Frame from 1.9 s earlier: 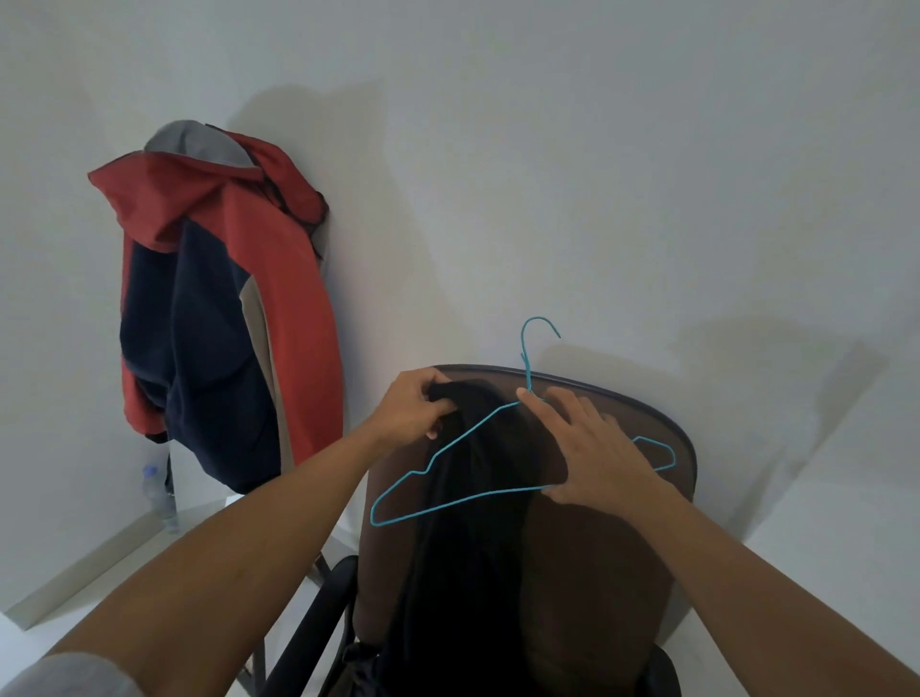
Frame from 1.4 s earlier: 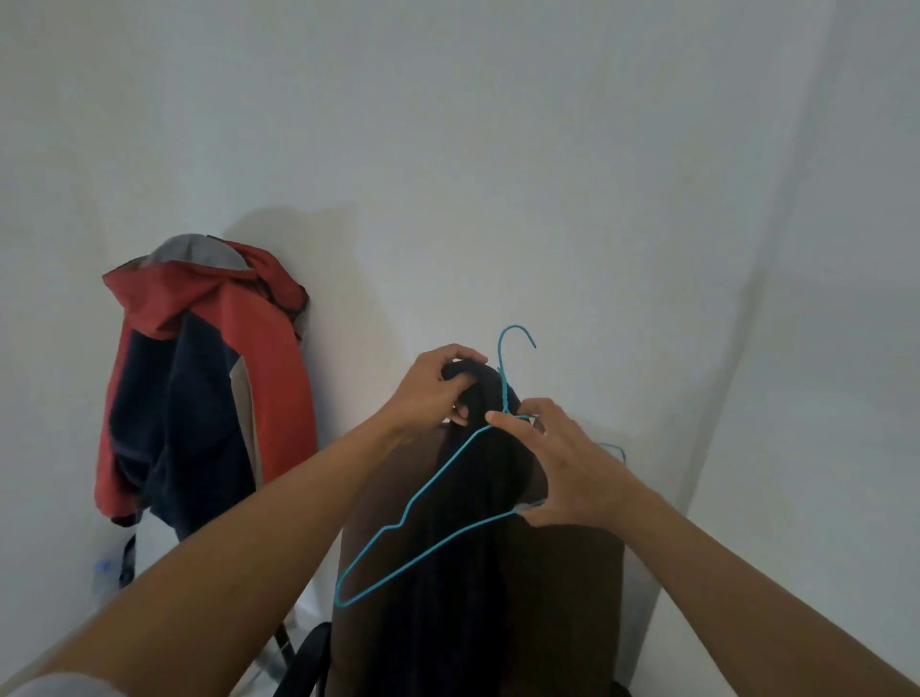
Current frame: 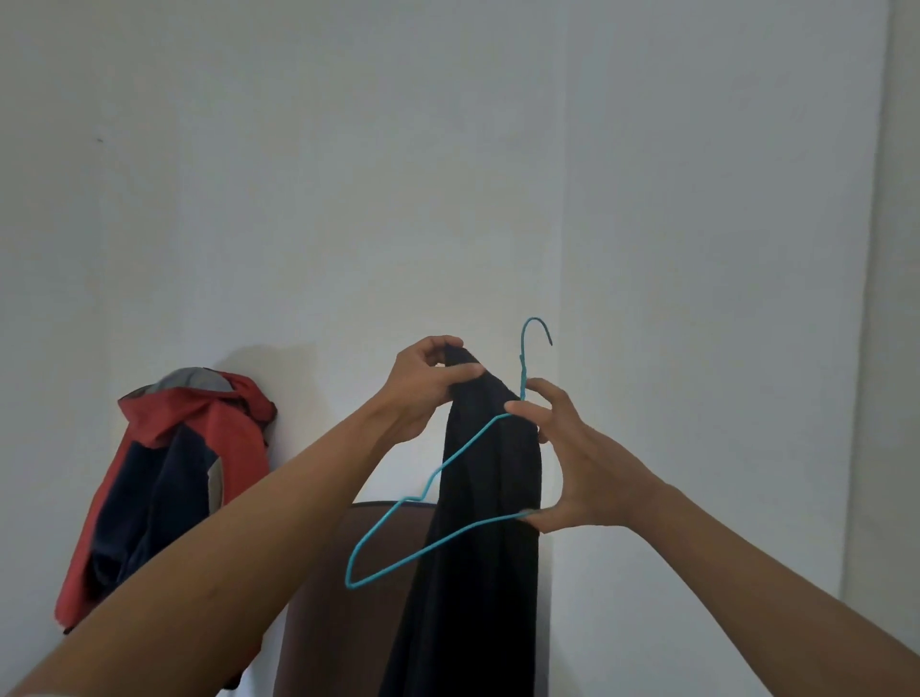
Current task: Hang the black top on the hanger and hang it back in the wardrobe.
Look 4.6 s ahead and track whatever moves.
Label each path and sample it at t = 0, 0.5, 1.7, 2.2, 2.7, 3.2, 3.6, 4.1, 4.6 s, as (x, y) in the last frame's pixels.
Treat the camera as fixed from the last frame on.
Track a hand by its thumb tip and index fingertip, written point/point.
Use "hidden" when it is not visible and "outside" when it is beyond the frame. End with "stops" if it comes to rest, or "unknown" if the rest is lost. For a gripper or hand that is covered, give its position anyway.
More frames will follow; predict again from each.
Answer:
black long-sleeved top: (477, 546) (463, 519) (490, 505) (481, 512) (453, 490) (431, 482) (435, 475) (425, 483) (423, 493)
turquoise wire hanger: (522, 435) (522, 407) (570, 363) (581, 385) (544, 351) (518, 321) (458, 295) (436, 305) (410, 323)
left hand: (475, 369)/(468, 348) (424, 360)/(432, 335) (378, 397)/(428, 380) (411, 372)/(457, 356) (491, 352)/(521, 313) (489, 374)/(495, 286) (448, 350)/(434, 268) (423, 364)/(411, 282) (422, 385)/(398, 287)
right hand: (519, 520)/(506, 403) (516, 489)/(508, 370) (556, 438)/(563, 329) (560, 458)/(574, 353) (509, 418)/(535, 313) (515, 407)/(547, 304) (574, 384)/(574, 382) (600, 363)/(608, 333) (590, 354)/(576, 324)

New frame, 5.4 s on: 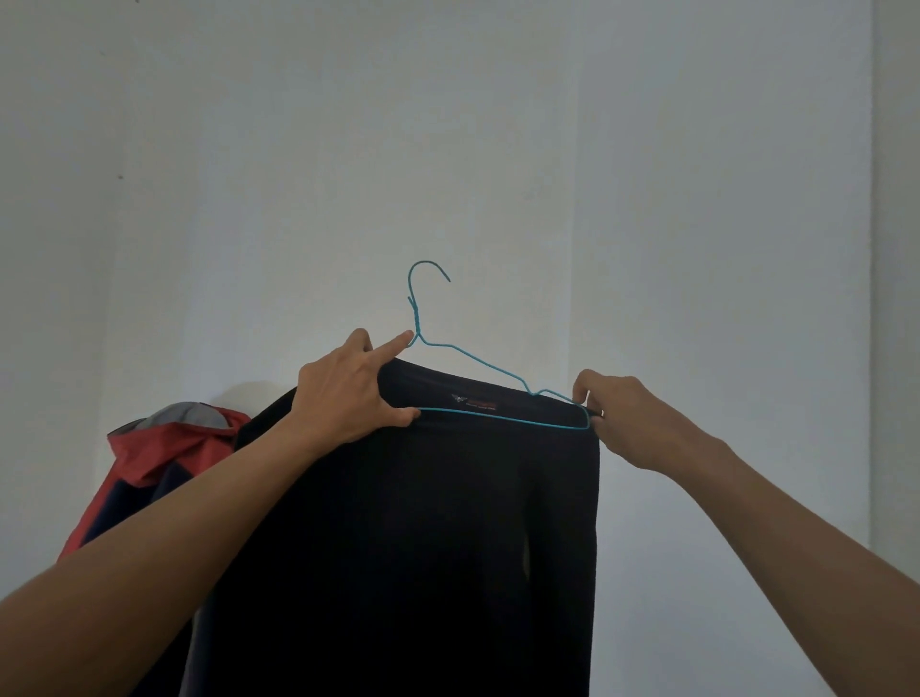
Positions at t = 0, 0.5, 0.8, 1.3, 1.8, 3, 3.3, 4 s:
black long-sleeved top: (410, 546) (407, 550) (446, 553) (489, 546) (502, 544) (642, 584) outside outside
turquoise wire hanger: (421, 366) (437, 368) (459, 372) (489, 368) (502, 370) (706, 385) outside outside
left hand: (423, 409)/(406, 328) (428, 416)/(420, 327) (448, 381)/(438, 362) (458, 365)/(454, 363) (447, 396)/(437, 384) (622, 478)/(618, 380) (905, 492)/(851, 372) outside
right hand: (601, 413)/(581, 409) (587, 410)/(571, 388) (550, 376)/(542, 361) (520, 366)/(509, 347) (538, 358)/(530, 363) (706, 507)/(763, 386) outside outside

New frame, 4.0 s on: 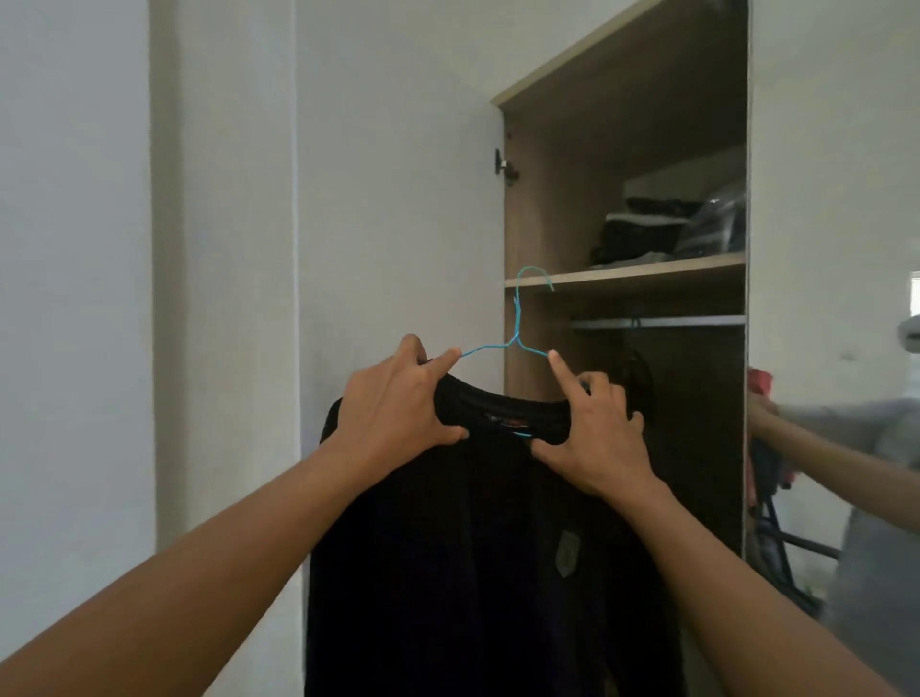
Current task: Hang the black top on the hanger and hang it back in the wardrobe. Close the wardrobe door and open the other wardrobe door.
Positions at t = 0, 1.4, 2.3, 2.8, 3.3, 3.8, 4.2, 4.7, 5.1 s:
black long-sleeved top: (486, 553) (608, 433) (610, 446) (609, 447) (573, 442) (572, 444) (557, 475) stops
turquoise wire hanger: (515, 359) (619, 346) (624, 355) (622, 357) (588, 353) (578, 355) (557, 359) stops
white wardrobe door: (402, 323) (402, 323) (402, 323) (402, 323) (402, 323) (402, 323) (402, 323) (402, 323) (402, 374)
brown patterned shirt on blue hanger: (635, 385) (635, 385) (635, 385) (635, 385) (575, 358) (564, 363) (488, 627) stops
left hand: (474, 425)/(454, 337) (615, 376)/(619, 364) (612, 401)/(624, 375) (613, 394)/(613, 381) (575, 398)/(579, 368) (565, 404)/(559, 371) (528, 418)/(526, 378) (375, 432)/(361, 373) (334, 453)/(296, 376)
right hand: (526, 438)/(557, 346) (628, 411)/(635, 364) (628, 400)/(643, 363) (633, 387)/(631, 354) (591, 381)/(585, 354) (588, 387)/(584, 354) (554, 406)/(558, 364) (388, 418)/(398, 361) (357, 401)/(351, 353)

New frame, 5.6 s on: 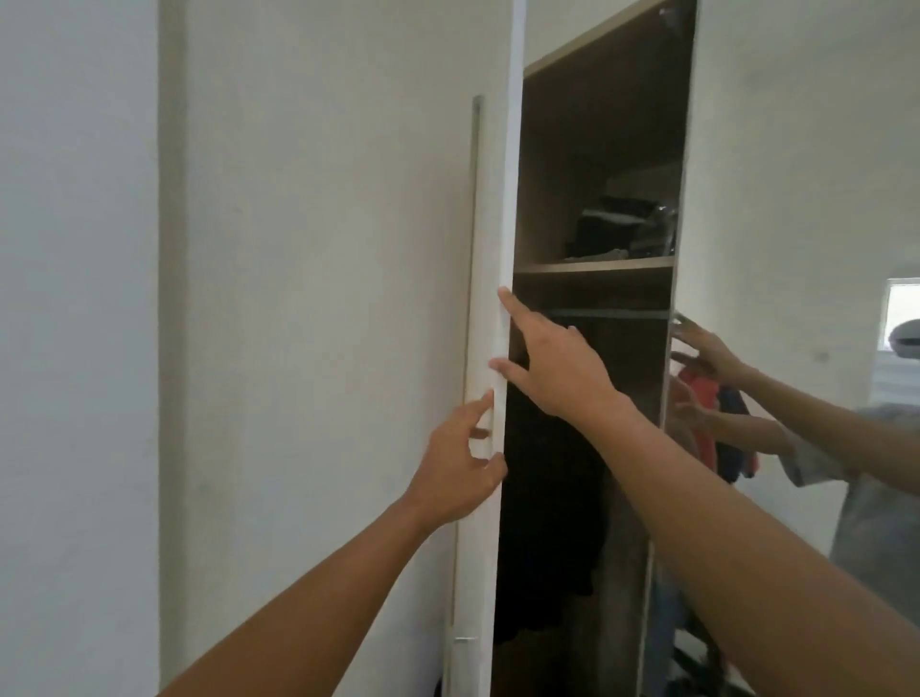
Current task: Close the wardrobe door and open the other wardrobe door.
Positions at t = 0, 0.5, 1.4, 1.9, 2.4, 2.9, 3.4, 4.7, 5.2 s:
white wardrobe door: (486, 374) (566, 374) (579, 385) (704, 630) stops
left hand: (510, 452)/(496, 390) (655, 493)/(637, 414) (692, 508)/(669, 433) (883, 670)/(849, 520) outside outside outside unknown
right hand: (493, 357)/(505, 281) (628, 368)/(638, 301) (688, 412)/(677, 361) outside outside outside outside unknown

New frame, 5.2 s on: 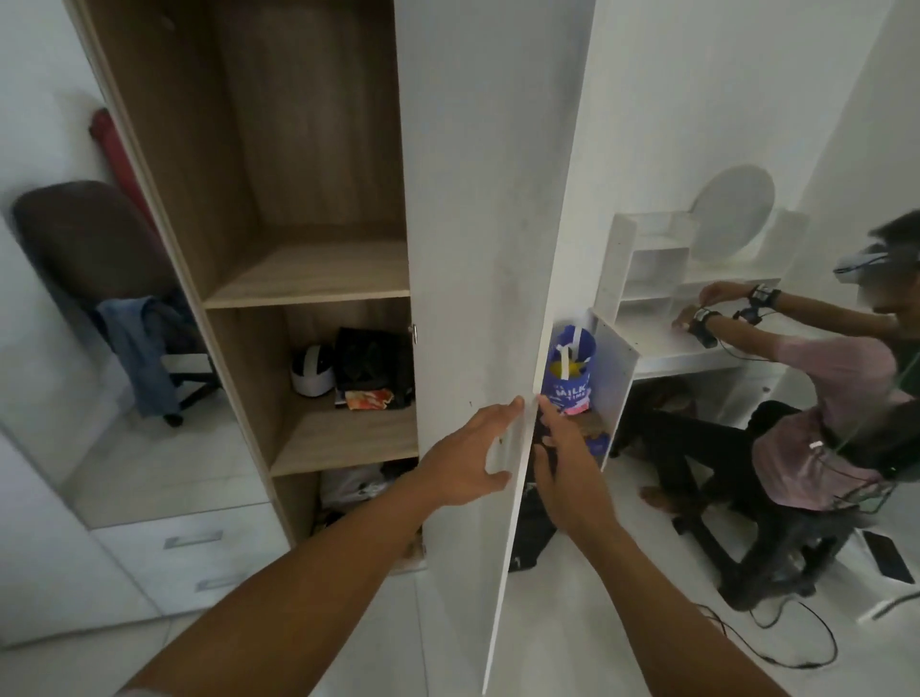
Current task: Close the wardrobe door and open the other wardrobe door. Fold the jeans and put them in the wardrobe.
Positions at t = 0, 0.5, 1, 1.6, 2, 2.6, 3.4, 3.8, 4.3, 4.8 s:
white wardrobe door: (482, 302) (465, 357) hidden hidden hidden hidden hidden hidden hidden hidden
left hand: (515, 476)/(516, 397) (267, 649)/(236, 574) outside unknown
right hand: (534, 443)/(538, 405) (298, 616)/(303, 560) outside unknown

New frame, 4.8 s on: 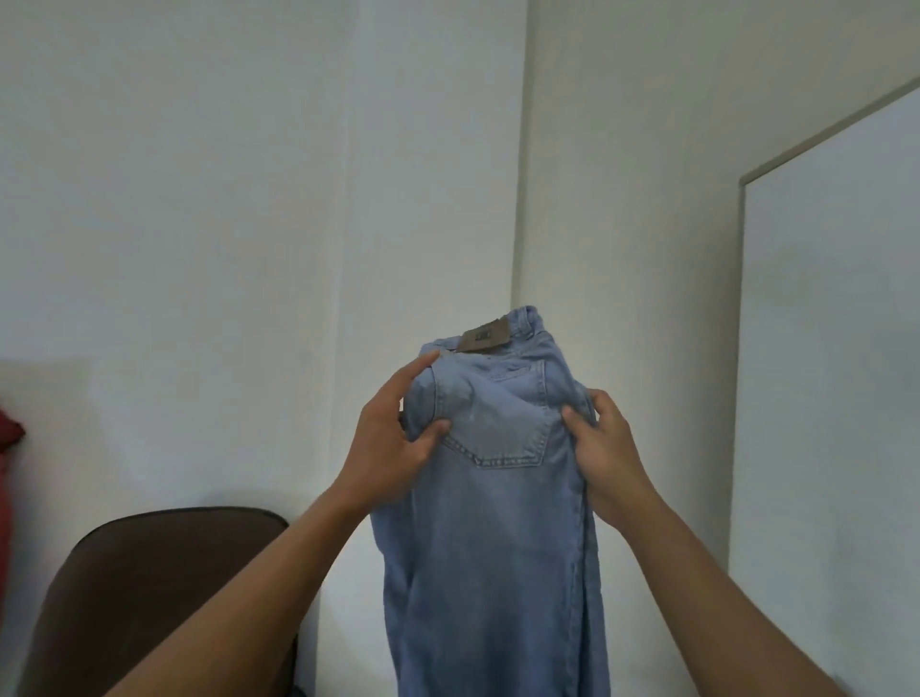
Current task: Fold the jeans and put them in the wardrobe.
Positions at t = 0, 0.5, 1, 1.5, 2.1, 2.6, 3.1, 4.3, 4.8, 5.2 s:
light blue jeans: (499, 510) (517, 526) (485, 493) (455, 467) (424, 474) (433, 482) (423, 505) (417, 463) (425, 423) (423, 411)
left hand: (448, 420)/(434, 350) (461, 442)/(421, 357) (411, 355)/(362, 284) (392, 325)/(364, 258) (386, 313)/(342, 253) (368, 356)/(345, 281) (376, 378)/(379, 306) (384, 346)/(347, 263) (401, 306)/(382, 224) (423, 269)/(414, 199)
right hand: (567, 403)/(560, 398) (608, 365)/(605, 357) (563, 362)/(584, 351) (541, 324)/(562, 280) (470, 409)/(514, 313) (488, 348)/(481, 309) (509, 343)/(511, 313) (515, 320)/(523, 277) (479, 320)/(583, 243) (439, 456)/(529, 326)

